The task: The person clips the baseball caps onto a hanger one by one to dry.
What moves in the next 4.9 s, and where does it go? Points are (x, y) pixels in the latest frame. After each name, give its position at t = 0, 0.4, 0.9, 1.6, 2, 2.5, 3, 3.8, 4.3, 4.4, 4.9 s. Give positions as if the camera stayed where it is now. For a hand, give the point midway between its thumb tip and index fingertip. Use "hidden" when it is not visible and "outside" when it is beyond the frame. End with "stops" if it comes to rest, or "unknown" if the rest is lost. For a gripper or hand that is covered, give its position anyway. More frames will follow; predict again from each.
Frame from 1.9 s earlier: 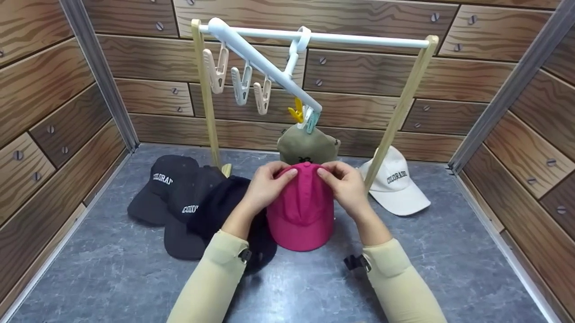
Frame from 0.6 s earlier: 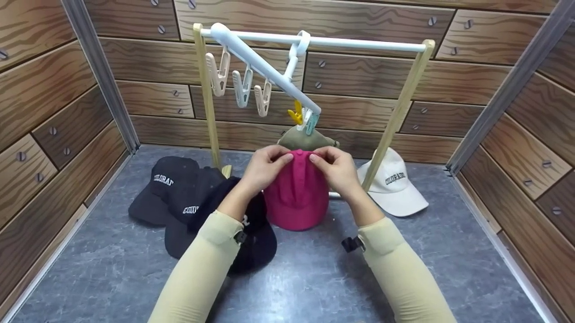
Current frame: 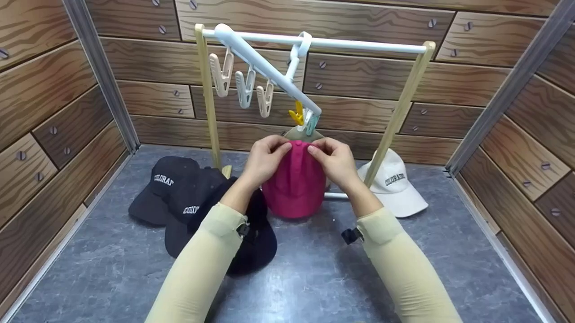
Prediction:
pale blue hanger with clips: (270, 72) (270, 72) (270, 72) (270, 72) (271, 72) (268, 71) (270, 72) (273, 74) (271, 74) (277, 75) (289, 74)
right hand: (317, 153) (315, 148) (314, 144) (314, 131) (312, 129) (311, 126) stops

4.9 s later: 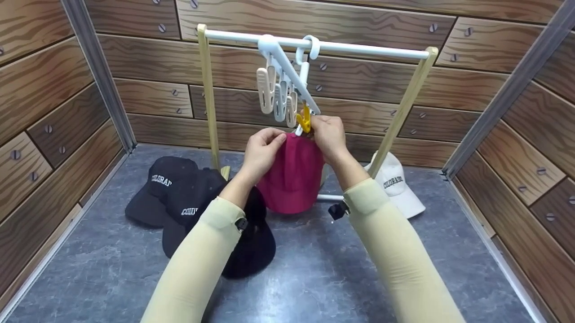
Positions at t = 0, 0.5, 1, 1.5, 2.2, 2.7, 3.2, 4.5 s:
magenta baseball cap: (291, 175) (292, 175) (294, 174) (296, 173) (300, 172) stops
right hand: (312, 127) (314, 128) (321, 132) (317, 131) (317, 130) (317, 130) (317, 130) (326, 138)

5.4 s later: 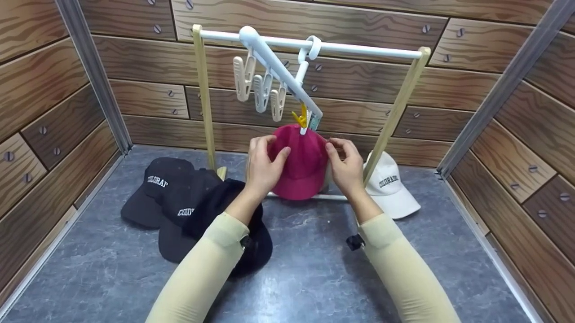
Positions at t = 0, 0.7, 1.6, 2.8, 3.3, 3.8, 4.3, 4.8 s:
left hand: (292, 149) (314, 165) (350, 196) (381, 224) (386, 224) (389, 223) (388, 227) (385, 232)
right hand: (335, 147) (352, 166) (377, 180) (405, 182) (406, 178) (405, 179) (401, 179) (397, 181)

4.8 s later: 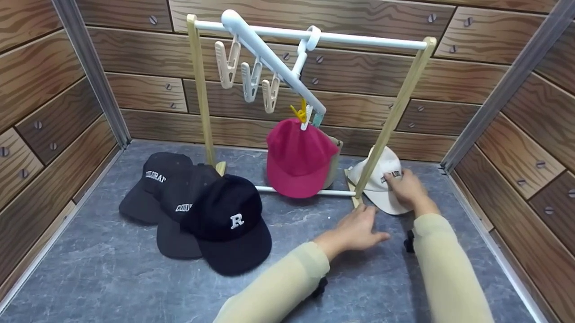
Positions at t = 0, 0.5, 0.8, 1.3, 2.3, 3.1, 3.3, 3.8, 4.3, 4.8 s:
white Colorado baseball cap: (382, 179) (382, 179) (381, 179) (381, 180) (394, 194) (396, 197) (395, 197) (400, 207) (405, 219) (398, 225)
left hand: (387, 229) (385, 227) (385, 227) (384, 229) (395, 230) (394, 239) (394, 236) (392, 228) (396, 208) (392, 204)
right hand: (399, 176) (399, 181) (397, 172) (396, 175) (403, 192) (404, 172) (402, 174) (408, 186) (417, 194) (410, 199)

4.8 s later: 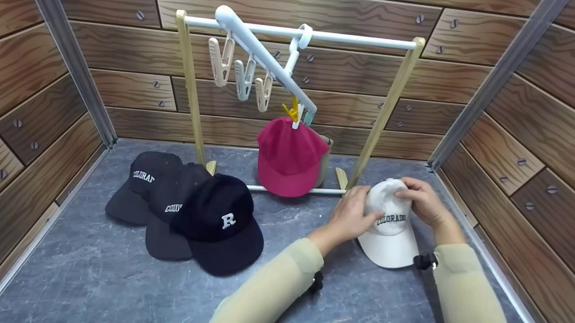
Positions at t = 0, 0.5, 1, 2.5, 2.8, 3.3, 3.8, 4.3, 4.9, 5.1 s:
white Colorado baseball cap: (388, 222) (374, 226) (361, 230) (324, 230) (315, 225) (298, 216) (291, 213) (289, 205) (285, 191) (284, 187)
left hand: (382, 201) (371, 201) (357, 204) (321, 197) (313, 188) (300, 180) (291, 176) (287, 168) (286, 154) (285, 151)
right hand: (400, 197) (385, 197) (374, 198) (343, 190) (334, 185) (319, 177) (312, 174) (307, 165) (306, 153) (305, 149)

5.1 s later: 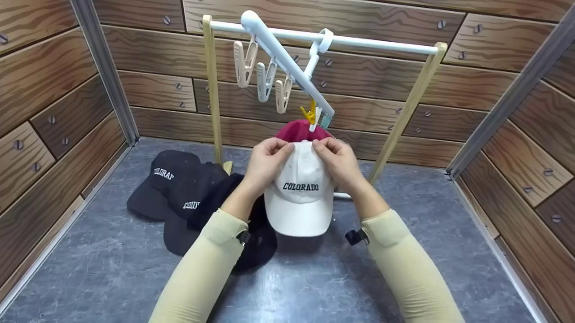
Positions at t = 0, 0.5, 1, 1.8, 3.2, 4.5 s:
white Colorado baseball cap: (299, 189) (303, 180) (302, 174) stops
pale blue hanger with clips: (289, 66) (289, 66) (289, 66) (292, 67) (313, 74) (313, 74)
left hand: (302, 153) (304, 144) (304, 138) (304, 138) (300, 140) (299, 140)
right hand: (321, 152) (324, 143) (324, 136) (318, 124) (311, 120) (315, 117)

